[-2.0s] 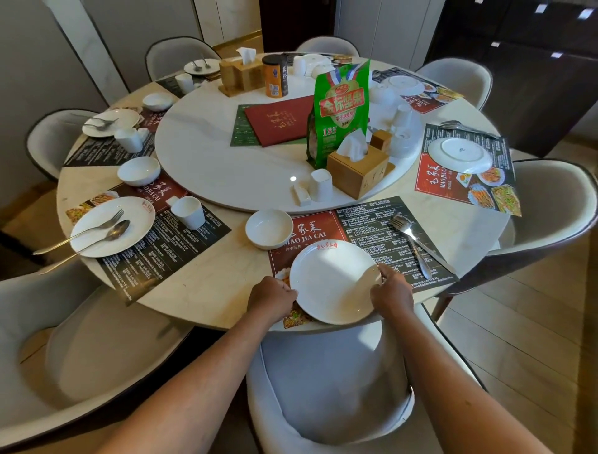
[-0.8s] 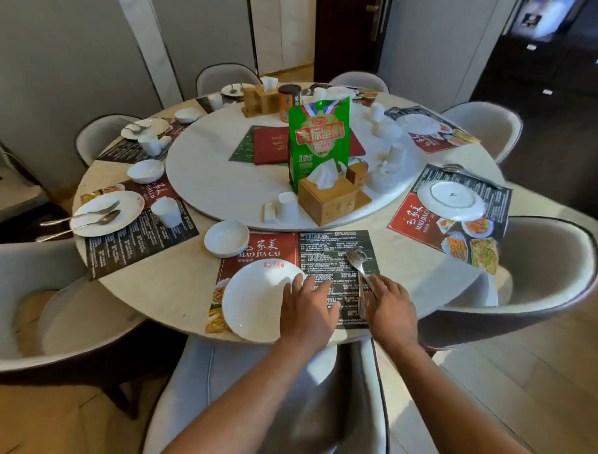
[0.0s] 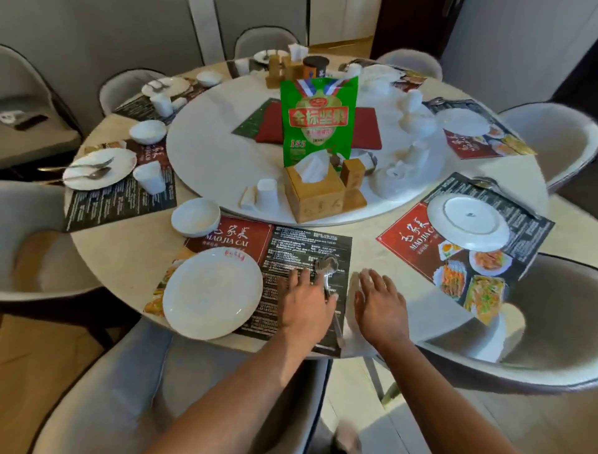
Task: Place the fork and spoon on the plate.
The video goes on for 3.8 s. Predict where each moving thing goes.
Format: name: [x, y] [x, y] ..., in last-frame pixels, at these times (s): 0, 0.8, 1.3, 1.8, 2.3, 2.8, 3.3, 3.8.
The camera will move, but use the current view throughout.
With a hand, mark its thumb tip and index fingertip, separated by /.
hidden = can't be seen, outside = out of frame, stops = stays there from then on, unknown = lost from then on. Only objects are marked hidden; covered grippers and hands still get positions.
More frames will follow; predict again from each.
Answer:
metal fork: [318, 273] [323, 278] [227, 292] [191, 307] [193, 302] [191, 304] [184, 319] [184, 319]
metal spoon: [331, 298] [331, 298] [331, 298] [331, 298] [331, 298] [331, 298] [331, 298] [329, 272]
left hand: [336, 291]/[322, 273] [320, 280]/[317, 287] [224, 293]/[225, 285] [185, 310]/[191, 303] [187, 303]/[189, 300] [185, 307]/[186, 303] [248, 300]/[239, 294] [337, 282]/[327, 283]
right hand: [359, 290]/[364, 271] [360, 284]/[357, 265] [276, 319]/[275, 288] [264, 316]/[266, 291] [266, 317]/[265, 289] [267, 317]/[266, 289] [300, 304]/[302, 278] [353, 300]/[354, 276]

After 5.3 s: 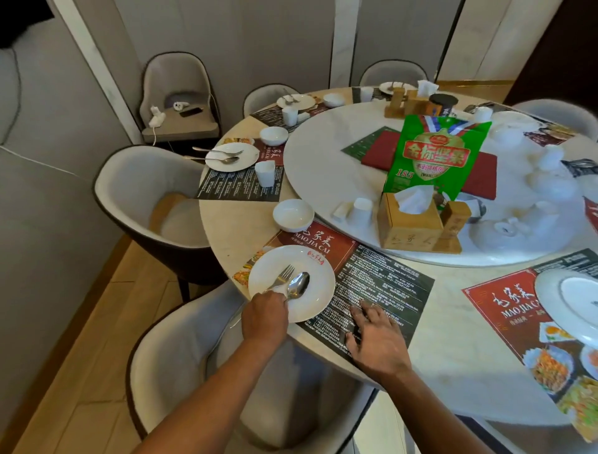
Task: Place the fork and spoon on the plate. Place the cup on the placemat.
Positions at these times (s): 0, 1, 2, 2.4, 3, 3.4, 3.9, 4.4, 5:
small white chopstick rest: [342, 211] [342, 211] [337, 208] [335, 207] [356, 263] [355, 265] [357, 263] [351, 261] [351, 261]
left hand: [283, 296]/[281, 300] [315, 275]/[308, 255] [344, 212]/[338, 208] [326, 220]/[326, 209] [338, 258]/[350, 251] [339, 260]/[353, 257] [340, 261]/[355, 250] [336, 220]/[333, 200] [334, 245]/[335, 231]
right hand: [347, 329]/[354, 301] [347, 290]/[352, 267] [359, 213]/[361, 196] [358, 214]/[363, 189] [375, 283]/[378, 277] [374, 292]/[378, 278] [376, 284]/[378, 277] [363, 213]/[353, 198] [348, 234]/[371, 205]

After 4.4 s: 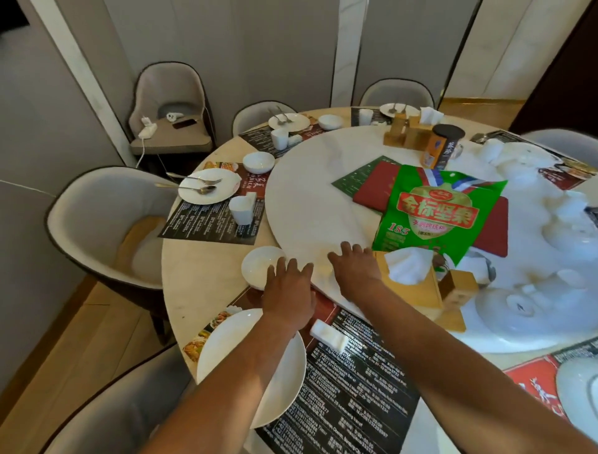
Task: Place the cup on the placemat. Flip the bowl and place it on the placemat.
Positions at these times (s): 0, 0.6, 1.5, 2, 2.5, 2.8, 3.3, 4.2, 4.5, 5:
small white cup: [344, 280] [343, 297] [365, 348] stops
small white bowl: [511, 311] [511, 311] [511, 311] [511, 311] [511, 311] [511, 311] [511, 311] [522, 344] [526, 357] [504, 386]
left hand: [311, 285]/[310, 259] [305, 322]/[309, 301] [321, 362]/[322, 327] [391, 436]/[383, 373] outside/[492, 402] outside/[543, 410] [513, 367]/[535, 326] [516, 345]/[538, 321] [511, 350]/[524, 328] [487, 382]/[475, 363]
right hand: [346, 275]/[336, 253] [321, 315]/[353, 274] [342, 364]/[386, 329] [412, 442]/[444, 408] outside/[541, 438] outside [562, 408]/[577, 373] [545, 393]/[553, 359] [555, 430]/[542, 412] outside

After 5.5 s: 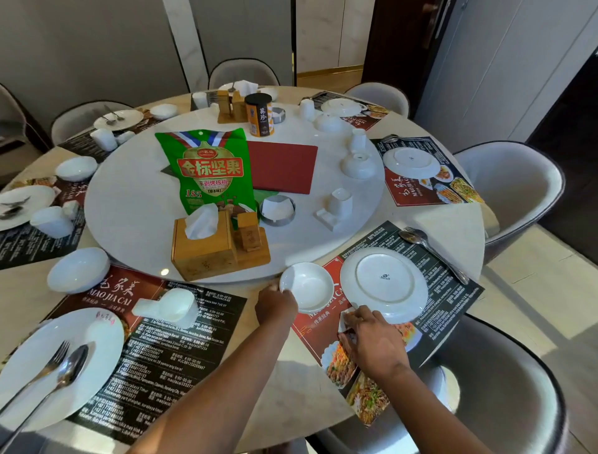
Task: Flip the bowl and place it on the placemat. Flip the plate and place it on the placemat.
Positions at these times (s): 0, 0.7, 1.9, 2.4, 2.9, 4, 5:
white plate with red logo: [384, 284] [384, 284] [383, 286] [399, 295] [416, 290] [401, 308] [401, 314]
left hand: [285, 291]/[282, 285] [322, 324]/[307, 286] [402, 326]/[381, 280] [408, 345]/[395, 302] [402, 293]/[395, 287] [383, 322]/[360, 326] [372, 338]/[352, 320]
right hand: [340, 329]/[344, 314] [364, 338]/[365, 318] [407, 274]/[417, 284] [422, 286]/[432, 286] [447, 263]/[437, 281] [425, 283]/[422, 277] [443, 305]/[424, 290]

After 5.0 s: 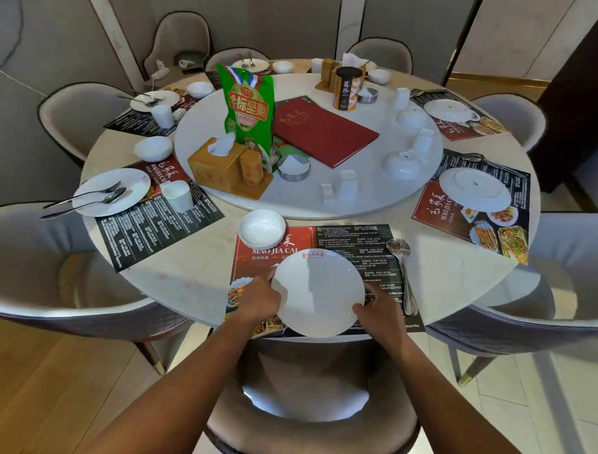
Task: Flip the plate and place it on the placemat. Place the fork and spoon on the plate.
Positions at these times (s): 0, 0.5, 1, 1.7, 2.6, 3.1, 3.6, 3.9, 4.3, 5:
metal fork: [407, 274] [407, 274] [407, 274] [415, 251] [323, 287] [306, 306] [315, 309] [314, 310] [325, 313] [325, 313]
metal spoon: [404, 275] [404, 275] [404, 275] [404, 275] [404, 275] [404, 275] [404, 275] [404, 275] [404, 275] [404, 257]
left hand: [276, 290]/[275, 271] [277, 288]/[275, 272] [360, 277]/[354, 259] [401, 273]/[399, 272] [319, 299]/[310, 291] [302, 323]/[300, 315] [307, 336]/[305, 316] [307, 335]/[304, 316] [326, 311]/[309, 300] [408, 259]/[397, 267]
right hand: [357, 308]/[353, 288] [362, 306]/[354, 284] [401, 282]/[408, 261] [432, 295]/[430, 276] [370, 309]/[365, 282] [365, 310]/[365, 287] [364, 308]/[366, 278] [366, 308]/[366, 279] [369, 307]/[366, 282] [428, 286]/[425, 267]

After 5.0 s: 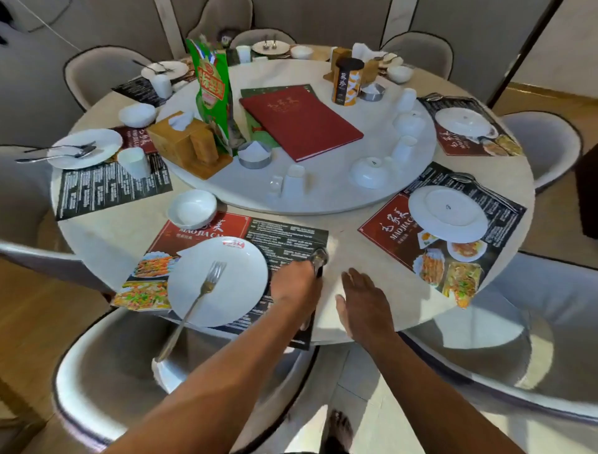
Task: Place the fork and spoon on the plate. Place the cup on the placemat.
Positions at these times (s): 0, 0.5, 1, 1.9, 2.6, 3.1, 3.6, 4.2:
metal spoon: [317, 268] [307, 268] [218, 298] [220, 299] hidden hidden hidden hidden
small white chopstick rest: [276, 185] [276, 185] [276, 185] [276, 185] [276, 185] [276, 185] [272, 187] [279, 232]
left hand: [317, 271]/[306, 276] [297, 276]/[299, 277] [211, 303]/[214, 303] [216, 306]/[217, 304] [256, 250]/[241, 246] [279, 188]/[264, 181] [270, 196]/[261, 187] [261, 229]/[274, 213]
right hand: [339, 304]/[347, 284] [329, 292]/[336, 269] [270, 315]/[281, 286] [272, 316]/[282, 283] [289, 279]/[299, 253] [313, 203]/[317, 189] [315, 206]/[317, 193] [317, 250]/[317, 240]

